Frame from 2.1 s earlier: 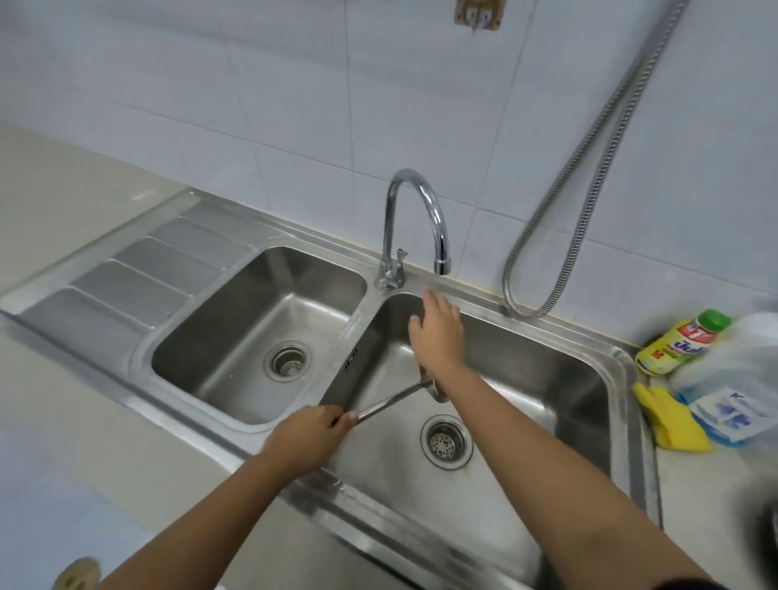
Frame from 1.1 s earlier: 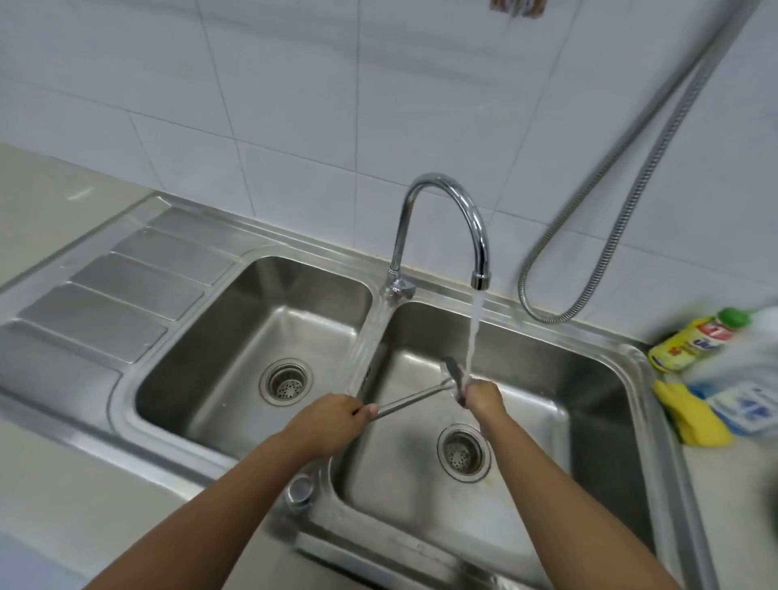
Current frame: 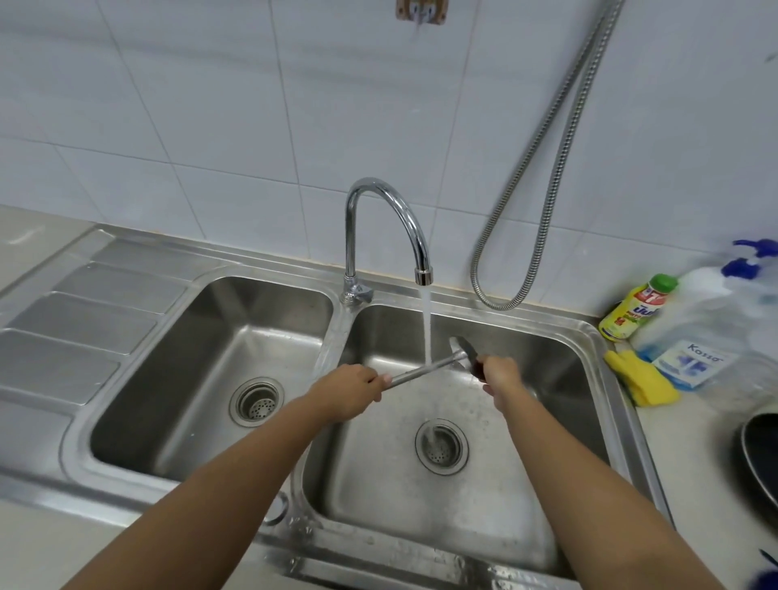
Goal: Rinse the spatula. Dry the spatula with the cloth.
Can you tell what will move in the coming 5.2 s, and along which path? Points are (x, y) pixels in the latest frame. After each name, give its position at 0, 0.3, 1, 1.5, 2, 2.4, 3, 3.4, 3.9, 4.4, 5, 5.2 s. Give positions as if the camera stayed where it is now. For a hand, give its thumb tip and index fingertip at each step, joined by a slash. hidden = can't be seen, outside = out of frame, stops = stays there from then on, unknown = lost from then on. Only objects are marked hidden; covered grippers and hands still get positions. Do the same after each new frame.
metal spatula with wooden handle: (399, 380) (360, 399) (370, 410) (377, 383) (315, 423) (308, 413) (344, 407) (380, 397) (461, 449) (605, 521) outside outside
dark blue cloth: (767, 577) (767, 577) (767, 577) (767, 577) (767, 577) (767, 577) (767, 577) (767, 577) (767, 577) outside outside outside
chrome faucet lever: (361, 293) (361, 293) (361, 293) (361, 293) (361, 293) (368, 272) stops
left hand: (390, 372)/(376, 400) (343, 400)/(324, 428) (367, 403)/(360, 404) (372, 377)/(363, 378) (311, 418)/(290, 446) (307, 407)/(282, 437) (339, 411)/(333, 416) (374, 398)/(367, 400) (457, 453)/(444, 453) (572, 521)/(574, 567) outside outside
right hand: (478, 363)/(477, 365) (445, 373)/(437, 375) (472, 393)/(470, 400) (474, 376)/(473, 369) (352, 339)/(374, 301) (352, 294)/(380, 253) (420, 401)/(421, 364) (498, 393)/(486, 374) (590, 445)/(580, 433) outside outside (770, 540)/outside

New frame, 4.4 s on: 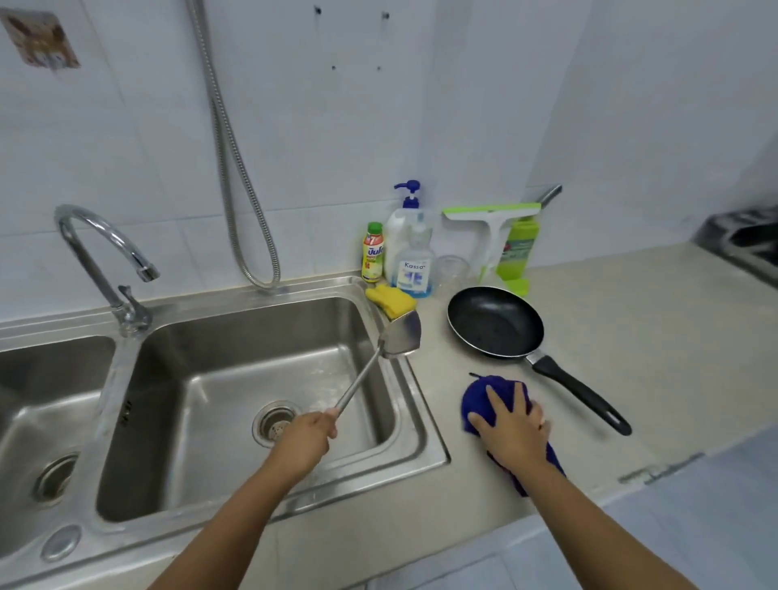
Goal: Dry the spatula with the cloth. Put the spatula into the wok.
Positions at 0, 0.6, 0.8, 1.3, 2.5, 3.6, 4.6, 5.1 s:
metal spatula with wooden handle: (348, 395) (406, 413) (391, 411) (377, 404) (364, 398) (369, 411) (408, 374) (605, 428)
dark blue cloth: (501, 414) (458, 353) (448, 339) (445, 343) (453, 350) (461, 364) (473, 398) (473, 398)
left hand: (329, 408)/(331, 436) (390, 410)/(389, 442) (376, 410)/(377, 442) (362, 403)/(361, 438) (361, 400)/(345, 416) (364, 415)/(347, 433) (399, 372)/(382, 392) (596, 419)/(571, 434)
right hand: (476, 411)/(492, 386) (452, 366)/(447, 343) (448, 359)/(444, 335) (445, 364)/(443, 343) (458, 332)/(455, 321) (467, 360)/(463, 344) (512, 381)/(528, 354) (742, 477)/(740, 468)

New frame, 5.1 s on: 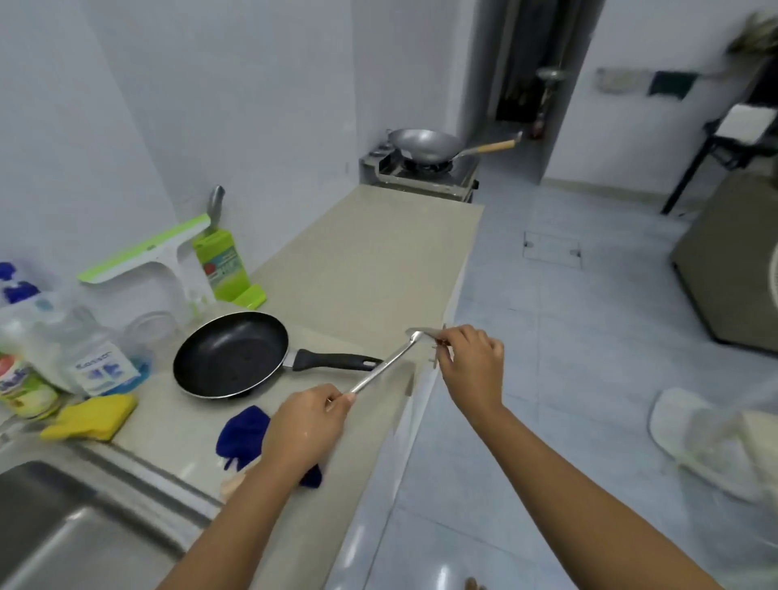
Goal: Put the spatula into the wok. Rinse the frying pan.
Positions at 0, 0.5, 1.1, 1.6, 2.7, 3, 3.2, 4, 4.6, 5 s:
metal spatula with wooden handle: (360, 387) (499, 325) (525, 249) (524, 205) (457, 140) (455, 140) (452, 145) (461, 141) (464, 144) (469, 150)
left hand: (347, 390)/(338, 417) (498, 322)/(488, 340) (524, 243)/(516, 254) (524, 200)/(514, 211) (456, 141)/(455, 151) (450, 144)/(451, 152) (449, 150)/(449, 156) (460, 146)/(462, 150) (463, 144)/(458, 150) (454, 142)/(444, 148)
right hand: (446, 349)/(442, 345) (564, 319)/(562, 312) (574, 258)/(574, 248) (563, 213)/(563, 207) (467, 132)/(464, 134) (464, 138)/(463, 139) (469, 149)/(465, 151) (472, 146)/(467, 148) (474, 146)/(474, 150) (455, 138)/(444, 139)

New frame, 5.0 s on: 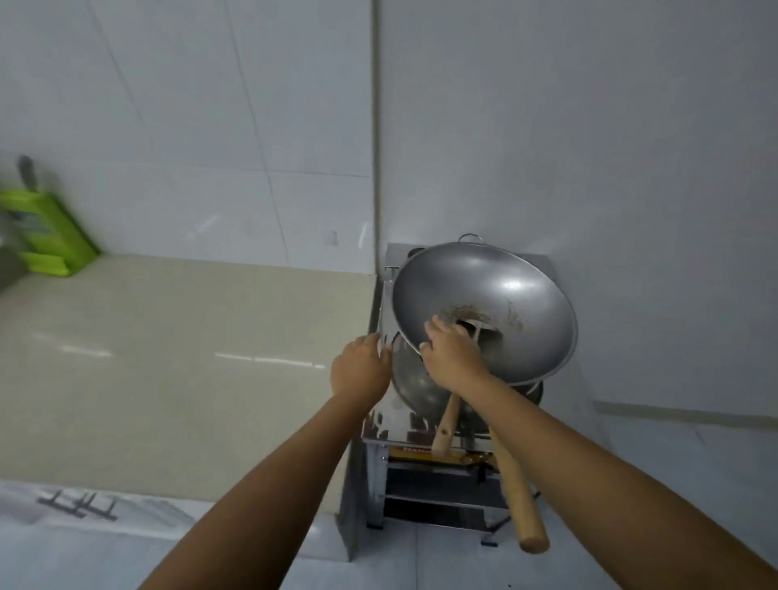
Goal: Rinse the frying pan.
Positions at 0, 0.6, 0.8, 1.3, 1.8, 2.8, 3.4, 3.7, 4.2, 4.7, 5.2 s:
left hand: (387, 340)/(379, 331) outside outside outside outside outside outside outside outside outside outside
right hand: (424, 339)/(427, 319) (75, 390)/(92, 375) outside outside outside outside outside outside outside outside outside

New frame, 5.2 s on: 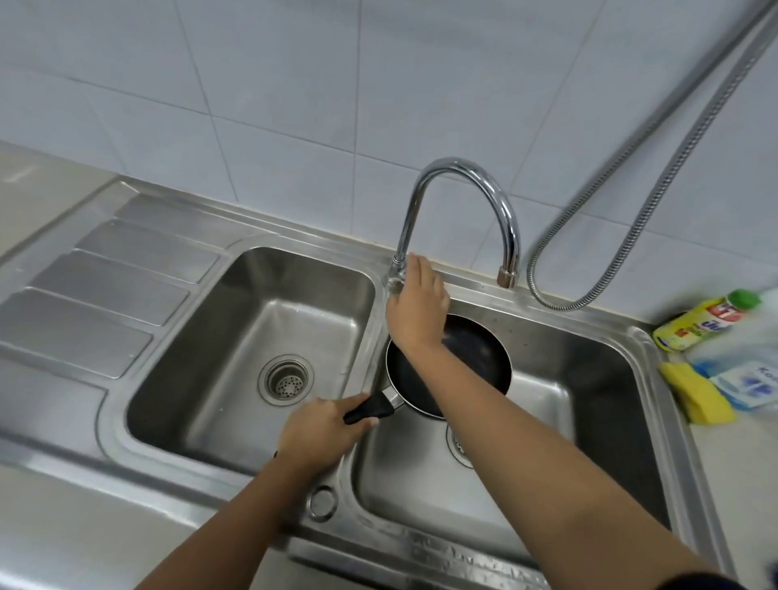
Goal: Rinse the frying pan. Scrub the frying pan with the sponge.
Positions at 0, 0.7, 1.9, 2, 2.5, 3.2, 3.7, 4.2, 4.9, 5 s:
black frying pan: (452, 365) (454, 363) (464, 377) (485, 383) (571, 422) (569, 472) (547, 491) (545, 506) (544, 499) (548, 495)
yellow sponge: (698, 394) (698, 394) (698, 394) (698, 394) (684, 385) (576, 414) (503, 482) (496, 461) (461, 441) (461, 443)
chrome faucet lever: (401, 277) (404, 278) (423, 262) stops
left hand: (376, 415)/(369, 383) (374, 417)/(369, 384) (398, 434)/(395, 406) (420, 440)/(416, 410) (524, 488)/(509, 465) (534, 557)/(518, 520) outside/(476, 546) outside/(467, 539) outside/(464, 535) outside/(462, 535)
right hand: (397, 292)/(414, 253) (390, 330)/(405, 275) (550, 388)/(580, 357) (597, 405)/(629, 377) (676, 416)/(699, 404) (590, 436)/(589, 400) (505, 520)/(491, 472) (503, 492)/(482, 453) (460, 459)/(461, 439) (462, 456)/(463, 437)

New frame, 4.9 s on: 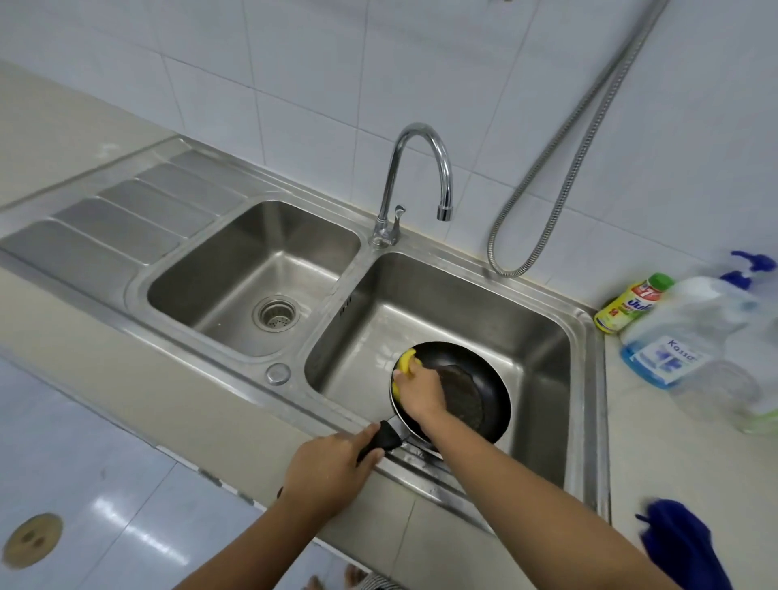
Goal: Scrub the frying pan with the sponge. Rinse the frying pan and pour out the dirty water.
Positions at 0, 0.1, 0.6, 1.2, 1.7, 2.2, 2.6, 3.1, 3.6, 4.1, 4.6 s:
black frying pan: (451, 394) (454, 391) (451, 395) (449, 397) (444, 394) (443, 393) (452, 374) (518, 341) (545, 329) (538, 325) (475, 323)
yellow sponge: (405, 366) (405, 368) (451, 447) (418, 434) (431, 437) (422, 367) (424, 397) (534, 363) (625, 335) (637, 346) (624, 352)
left hand: (381, 442)/(381, 408) (382, 441)/(379, 407) (378, 452)/(381, 404) (380, 438)/(375, 402) (377, 436)/(373, 402) (375, 436)/(372, 403) (385, 421)/(383, 392) (460, 378)/(452, 354) (483, 352)/(478, 340) (475, 348)/(462, 338) (390, 343)/(372, 329)
right hand: (397, 372)/(405, 364) (400, 369)/(406, 361) (443, 444)/(424, 437) (415, 423)/(421, 450) (427, 431)/(442, 456) (420, 382)/(423, 353) (414, 392)/(428, 406) (541, 365)/(541, 384) (610, 345)/(619, 333) (589, 339)/(596, 327) (521, 328)/(521, 337)

